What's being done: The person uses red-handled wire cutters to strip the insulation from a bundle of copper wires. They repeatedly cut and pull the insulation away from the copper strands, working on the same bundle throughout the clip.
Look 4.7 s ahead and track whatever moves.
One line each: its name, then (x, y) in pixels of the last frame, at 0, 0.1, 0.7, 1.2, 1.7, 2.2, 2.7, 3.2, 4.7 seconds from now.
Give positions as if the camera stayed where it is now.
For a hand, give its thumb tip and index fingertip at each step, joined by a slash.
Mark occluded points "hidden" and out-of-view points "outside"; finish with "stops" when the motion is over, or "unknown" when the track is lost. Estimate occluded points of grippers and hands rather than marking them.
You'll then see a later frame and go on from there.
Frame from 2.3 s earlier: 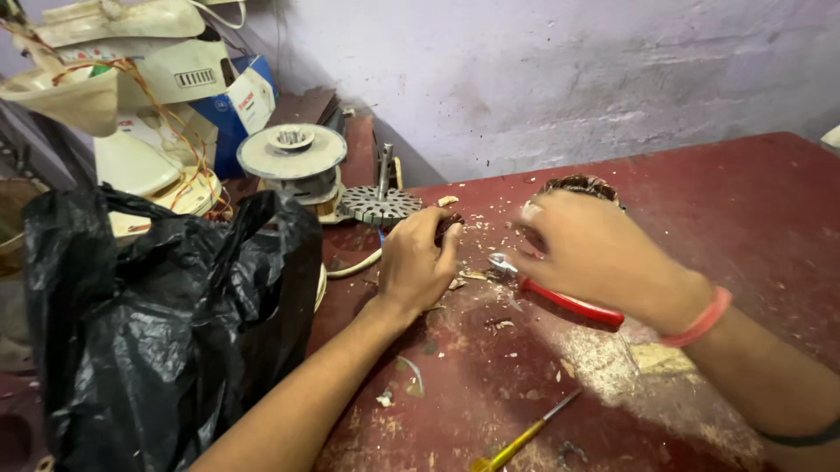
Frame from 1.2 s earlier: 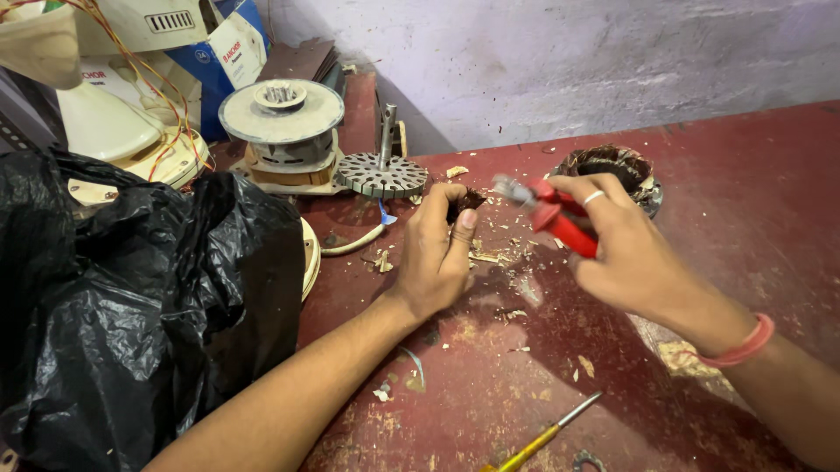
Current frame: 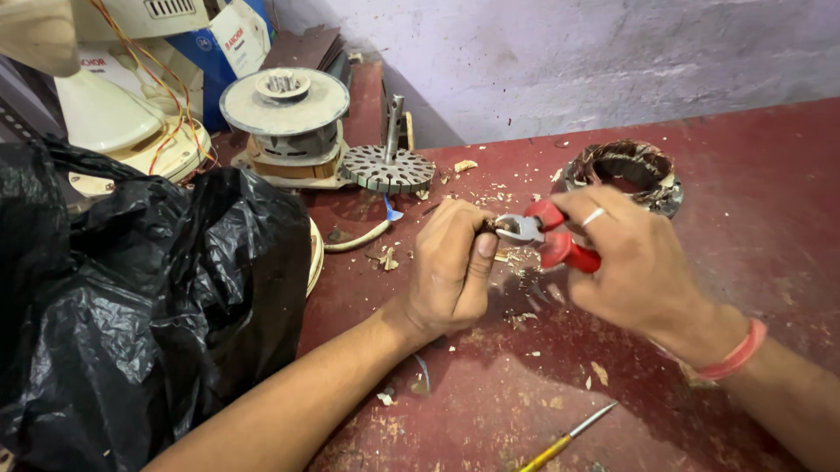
red-handled wire cutters: (556, 237) (559, 231) (564, 226) (566, 225) (567, 252) (587, 280) stops
bundle of copper wires: (487, 227) (486, 221) (491, 222) (494, 220) (512, 219) (525, 228) (532, 233) (540, 238) (524, 228)
left hand: (493, 232)/(492, 225) (490, 226)/(490, 218) (493, 228)/(493, 217) (499, 227)/(497, 217) (512, 229)/(508, 221) (523, 241)/(520, 232) (529, 243)/(526, 237) (538, 251)/(533, 244) (525, 241)/(521, 230)
right hand: (560, 250)/(548, 205) (568, 256)/(554, 191) (568, 263)/(572, 190) (594, 246)/(574, 197) (610, 271)/(586, 223) outside/(362, 446) outside outside (556, 292)/(566, 232)

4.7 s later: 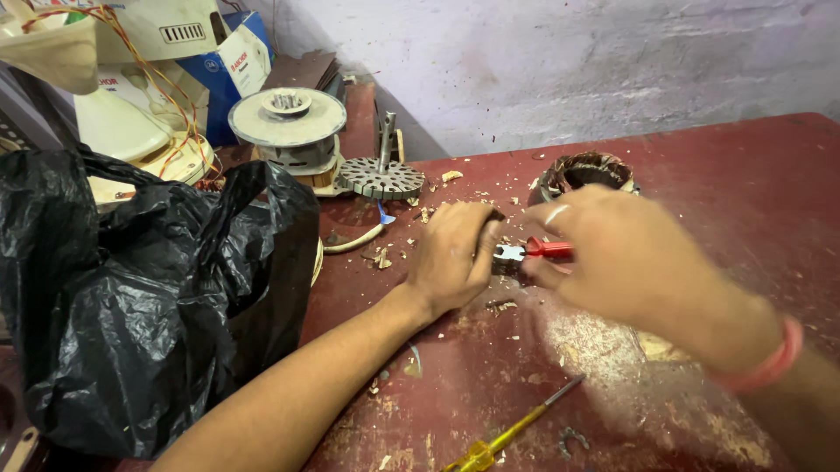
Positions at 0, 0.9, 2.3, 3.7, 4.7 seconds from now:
red-handled wire cutters: (543, 253) (567, 212) (536, 220) stops
bundle of copper wires: (493, 216) (471, 201) (471, 205) (495, 217) (488, 199)
left hand: (495, 227)/(492, 218) (472, 203)/(475, 203) (474, 210)/(477, 203) (484, 226)/(492, 214) (490, 205)/(489, 201)
right hand: (518, 266)/(527, 216) (567, 246)/(534, 208) (565, 249)/(537, 195) (549, 235)/(534, 181) (545, 248)/(523, 198)

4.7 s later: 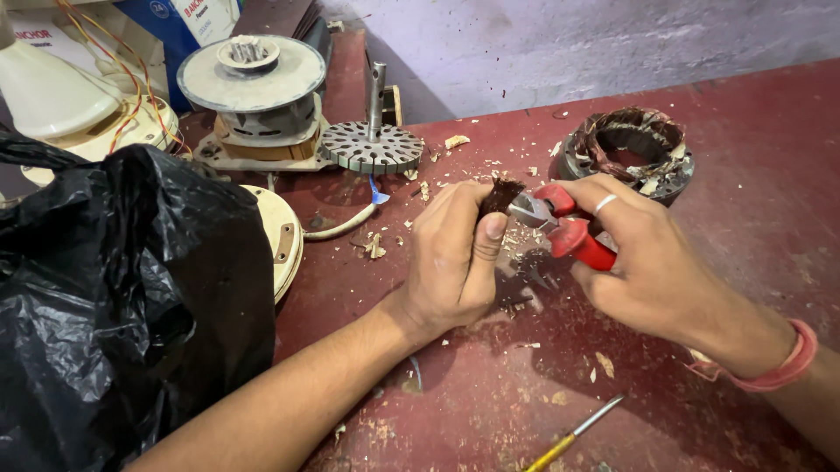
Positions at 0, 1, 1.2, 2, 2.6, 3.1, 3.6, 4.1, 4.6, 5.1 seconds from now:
red-handled wire cutters: (567, 226) (569, 245) (564, 255) (571, 240) (576, 243) (569, 268) (578, 243) (576, 257) (580, 232) (584, 233)
bundle of copper wires: (497, 199) (502, 212) (499, 212) (492, 215) (502, 219) (493, 215) (519, 226) (516, 243) (519, 221) (528, 220)
left hand: (501, 211)/(499, 200) (507, 228)/(498, 227) (499, 230)/(499, 229) (505, 221)/(505, 209) (515, 227)/(511, 217) (492, 232)/(501, 230) (524, 243)/(517, 232) (529, 264)/(514, 254) (527, 237)/(519, 239) (529, 240)/(530, 236)
right hand: (579, 261)/(548, 190) (584, 278)/(566, 243) (578, 278)/(547, 260) (586, 270)/(557, 219) (598, 281)/(564, 231) (584, 298)/(547, 282) (594, 276)/(562, 211) (580, 284)/(571, 240) (588, 254)/(580, 213) (611, 269)/(571, 204)

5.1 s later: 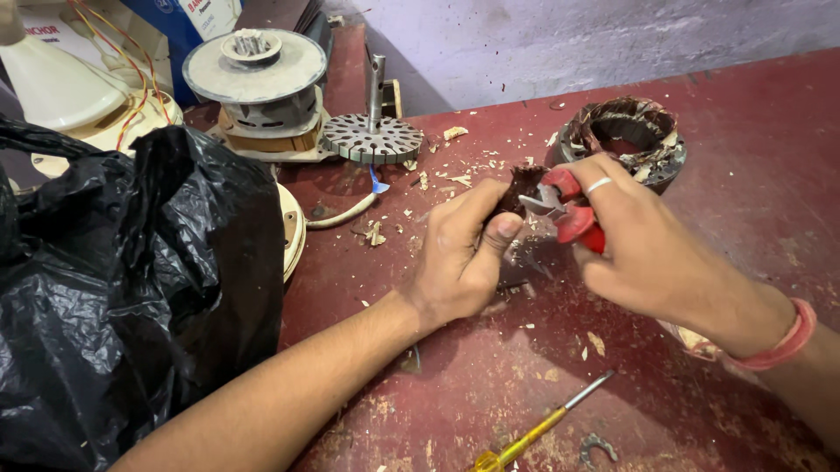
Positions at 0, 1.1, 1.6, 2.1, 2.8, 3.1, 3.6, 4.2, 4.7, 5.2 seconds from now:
red-handled wire cutters: (570, 208) (575, 216) (582, 207) (592, 199) (588, 214) (584, 211) (590, 210) (597, 224) (587, 210) (586, 215)
bundle of copper wires: (516, 193) (496, 195) (507, 212) (519, 207) (510, 214) (508, 208) (530, 213) (538, 214) (528, 199) (521, 188)
left hand: (516, 210)/(518, 209) (493, 166)/(482, 213) (500, 160)/(527, 189) (505, 157)/(536, 206) (509, 174)/(531, 210) (501, 168)/(519, 208) (526, 185)/(530, 234) (522, 191)/(539, 239) (531, 197)/(530, 196) (534, 200)/(522, 186)
right hand: (595, 242)/(557, 181) (585, 253)/(566, 149) (595, 242)/(573, 136) (603, 232)/(578, 150) (606, 236)/(585, 217) (599, 237)/(574, 183) (604, 241)/(569, 170) (606, 235)/(583, 228) (590, 244)/(567, 168) (587, 244)/(566, 167)

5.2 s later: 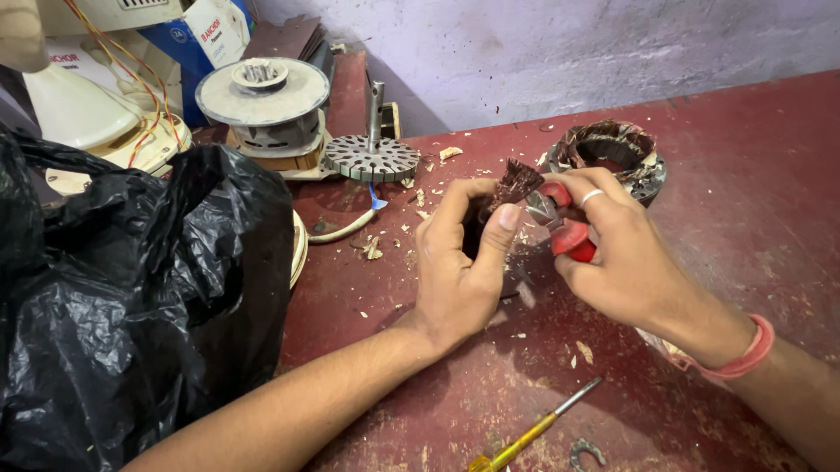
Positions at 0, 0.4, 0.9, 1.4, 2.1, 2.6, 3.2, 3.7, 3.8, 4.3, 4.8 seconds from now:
red-handled wire cutters: (566, 223) (572, 224) (561, 236) (569, 228) (584, 210) (587, 205) (583, 212) (568, 253) (565, 249) (567, 231) (577, 225)
bundle of copper wires: (503, 197) (506, 207) (499, 212) (505, 215) (517, 218) (533, 209) (516, 189) (516, 191) (513, 187) (508, 191) (517, 202)
left hand: (514, 207)/(504, 196) (524, 217)/(507, 201) (515, 221)/(510, 224) (521, 224)/(513, 221) (531, 228)/(532, 230) (529, 207)/(530, 240) (533, 197)/(530, 215) (516, 194)/(511, 232) (510, 194)/(511, 231) (518, 203)/(514, 221) (534, 215)/(512, 230)
right hand: (568, 250)/(547, 179) (580, 237)/(561, 211) (576, 255)/(544, 216) (581, 246)/(551, 207) (572, 208)/(572, 167) (583, 217)/(568, 166) (592, 218)/(572, 190) (565, 283)/(545, 276) (566, 284)/(543, 272) (562, 258)/(547, 221) (581, 254)/(577, 224)

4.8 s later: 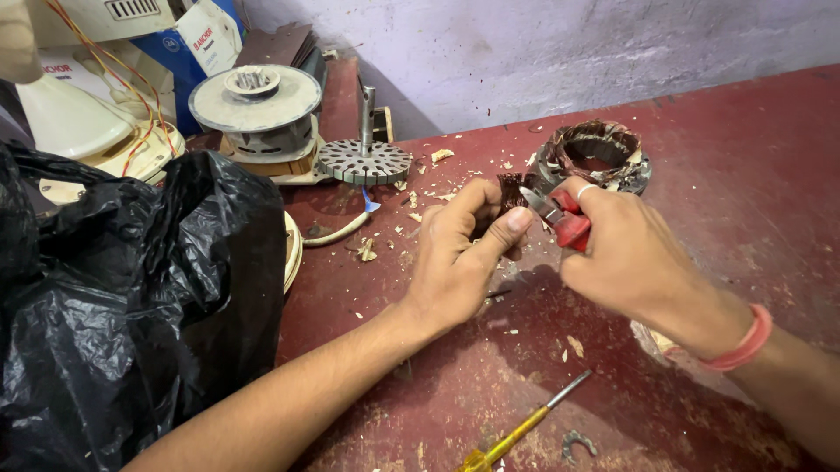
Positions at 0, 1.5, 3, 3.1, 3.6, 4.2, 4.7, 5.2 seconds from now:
bundle of copper wires: (508, 198) (495, 204) (515, 213) (515, 214) (517, 219) (523, 223) (515, 207) (472, 201)
left hand: (525, 210)/(504, 226) (477, 220)/(495, 190) (511, 226)/(508, 228) (509, 224)/(508, 230) (509, 228)/(511, 215) (513, 233)/(515, 218) (526, 226)/(523, 209) (499, 197)/(485, 173)
right hand: (571, 248)/(568, 219) (575, 234)/(545, 169) (574, 237)/(550, 193) (575, 234)/(569, 195) (571, 247)/(537, 177) (579, 225)/(558, 190) (562, 217)/(555, 177) (549, 241)/(560, 211)

